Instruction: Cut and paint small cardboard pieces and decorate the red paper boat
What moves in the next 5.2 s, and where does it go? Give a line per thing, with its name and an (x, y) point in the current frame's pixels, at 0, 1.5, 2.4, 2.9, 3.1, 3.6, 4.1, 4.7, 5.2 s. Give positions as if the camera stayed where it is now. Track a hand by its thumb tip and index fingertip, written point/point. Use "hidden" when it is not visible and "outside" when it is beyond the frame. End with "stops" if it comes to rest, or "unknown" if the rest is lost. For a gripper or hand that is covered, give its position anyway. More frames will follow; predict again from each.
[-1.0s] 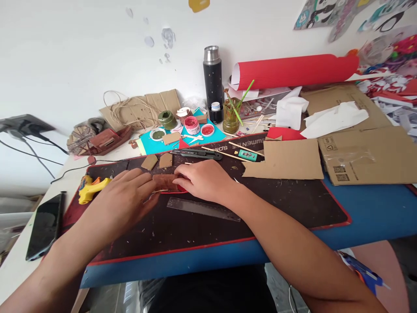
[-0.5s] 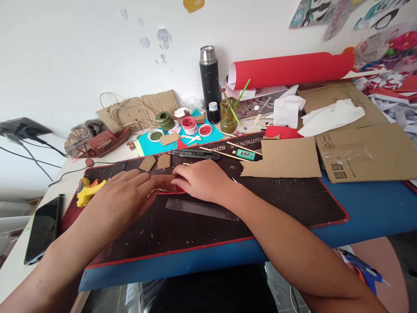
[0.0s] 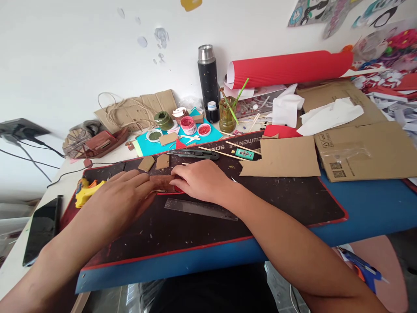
short wooden stick: (159, 191) (161, 191) (161, 192) (161, 192) (161, 192) (160, 192) (160, 192) (154, 194) (131, 149)
left hand: (154, 192)/(163, 189) (153, 191)/(164, 187) (155, 191)/(159, 190) (155, 192)/(164, 186) (155, 193)/(165, 185) (153, 193)/(161, 188) (153, 194)/(158, 191) (149, 196)/(147, 199) (141, 149)/(142, 151)
right hand: (171, 181)/(178, 179) (172, 181)/(178, 178) (172, 181)/(178, 178) (172, 182)/(177, 178) (172, 182)/(177, 178) (172, 181)/(178, 179) (172, 182)/(176, 179) (171, 181)/(177, 179) (184, 148)/(184, 153)

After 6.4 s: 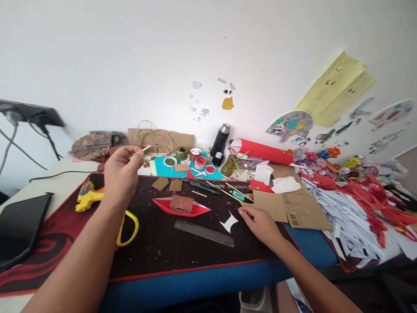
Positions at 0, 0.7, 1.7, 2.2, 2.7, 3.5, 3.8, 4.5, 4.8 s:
red paper boat with brown canopy: (181, 206) (181, 206) (181, 206) (181, 206) (181, 206) (183, 204) (180, 205) (165, 199) (151, 196)
red and yellow scissors: (126, 224) (115, 228) (149, 253) (164, 244) (173, 236) (220, 170) (222, 177) (217, 180) (216, 181)
short wooden stick: (142, 150) (65, 153) (119, 218) (142, 234) (166, 207) (206, 223) (201, 221) (174, 216) (154, 214)
left hand: (147, 151)/(145, 153) (69, 164)/(61, 159) (121, 216)/(115, 224) (143, 228)/(145, 232) (167, 206)/(162, 213) (206, 225)/(205, 228) (201, 221)/(202, 224) (176, 215)/(174, 219) (159, 214)/(154, 217)
right hand: (242, 210)/(237, 211) (100, 247)/(121, 226) (145, 263)/(145, 254) (164, 245)/(162, 240) (188, 243)/(174, 234) (231, 155)/(214, 163) (230, 163)/(221, 176) (224, 168)/(215, 179) (221, 169)/(214, 181)

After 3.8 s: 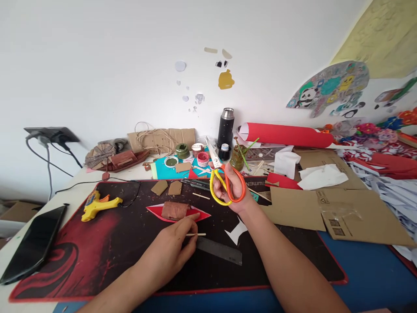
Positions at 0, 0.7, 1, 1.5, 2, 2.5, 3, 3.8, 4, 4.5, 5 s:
red paper boat with brown canopy: (177, 212) (160, 206) (146, 204) (141, 202) stops
red and yellow scissors: (223, 177) (218, 181) (216, 183) (214, 186) (214, 183) (210, 187) (214, 185) (224, 183) (223, 182) (216, 187) (218, 189)
short wooden stick: (195, 235) (164, 228) (143, 227) (151, 189) (179, 154) (173, 156) (173, 157) (200, 180) (196, 179) (197, 179) (190, 177)
left hand: (195, 236)/(196, 239) (166, 228)/(166, 231) (148, 227)/(146, 228) (156, 188)/(153, 193) (182, 151)/(181, 156) (176, 155)/(175, 159) (182, 158)/(179, 164) (204, 180)/(209, 183) (201, 179)/(207, 182) (199, 180)/(197, 185) (193, 177)/(192, 183)
right hand: (223, 162)/(216, 177) (216, 169)/(211, 182) (213, 171)/(210, 185) (212, 170)/(204, 185) (224, 169)/(202, 176) (219, 175)/(197, 174) (222, 171)/(197, 174) (228, 163)/(208, 166) (226, 165)/(208, 168) (229, 174)/(199, 171) (221, 169)/(195, 171)

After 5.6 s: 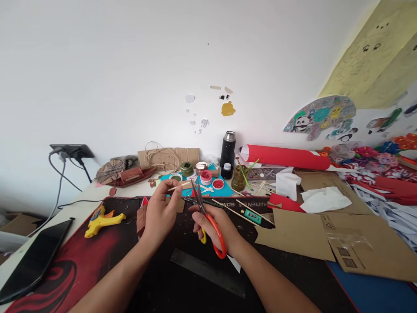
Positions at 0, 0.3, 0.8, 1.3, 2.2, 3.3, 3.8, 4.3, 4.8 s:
short wooden stick: (180, 186) (185, 189) (187, 191) (188, 192) (189, 194) (190, 192) (191, 192) (194, 199) (193, 199)
left hand: (181, 185)/(180, 187) (185, 190)/(184, 191) (188, 192)/(187, 194) (190, 193)/(189, 195) (192, 194)/(190, 195) (191, 193)/(190, 192) (192, 192)/(190, 191) (202, 201)/(204, 204) (200, 201)/(200, 205)
right hand: (192, 212)/(188, 213) (190, 214)/(188, 215) (186, 219)/(184, 216) (187, 218)/(185, 217) (186, 218)/(189, 222) (196, 213)/(203, 223) (194, 212)/(198, 220) (193, 215)/(189, 225) (197, 216)/(186, 228)

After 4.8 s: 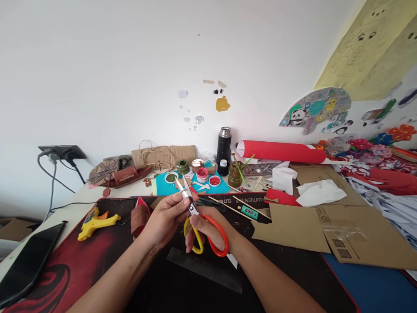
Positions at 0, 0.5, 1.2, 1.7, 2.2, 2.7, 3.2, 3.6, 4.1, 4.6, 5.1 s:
short wooden stick: (186, 198) (181, 189) (183, 189) (185, 188) (185, 190) (186, 189) (185, 192) (183, 192) (184, 187) stops
left hand: (193, 200)/(194, 204) (181, 189)/(181, 178) (179, 190)/(175, 204) (181, 192)/(180, 190) (182, 192)/(180, 199) (185, 190)/(180, 203) (180, 195)/(181, 198) (186, 195)/(175, 209) (186, 190)/(181, 200) (180, 190)/(178, 203) (177, 195)/(180, 197)
right hand: (190, 216)/(180, 228) (184, 214)/(186, 218) (189, 217)/(189, 223) (183, 219)/(186, 220) (181, 221)/(184, 221) (186, 219)/(186, 219) (188, 218)/(190, 223) (187, 218)/(189, 224) (190, 216)/(191, 222) (184, 219)/(190, 223) (180, 221)/(186, 224)

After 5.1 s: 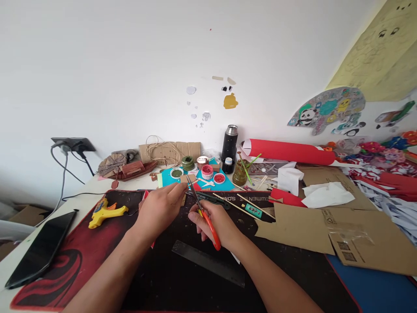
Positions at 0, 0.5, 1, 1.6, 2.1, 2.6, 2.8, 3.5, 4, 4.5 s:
left hand: (184, 190)/(186, 192) (187, 191)/(189, 193) (194, 191)/(187, 198) (193, 187)/(191, 192) (189, 188)/(185, 199) (187, 188)/(187, 193) (185, 189)/(187, 190) (190, 191)/(190, 196) (194, 190)/(186, 198) (197, 188)/(190, 197)
right hand: (187, 215)/(192, 217) (190, 212)/(196, 221) (193, 212)/(198, 221) (196, 210)/(201, 218) (194, 213)/(198, 221) (194, 213)/(198, 220) (190, 215)/(196, 220) (191, 215)/(199, 222) (194, 213)/(199, 221) (196, 212)/(199, 218)

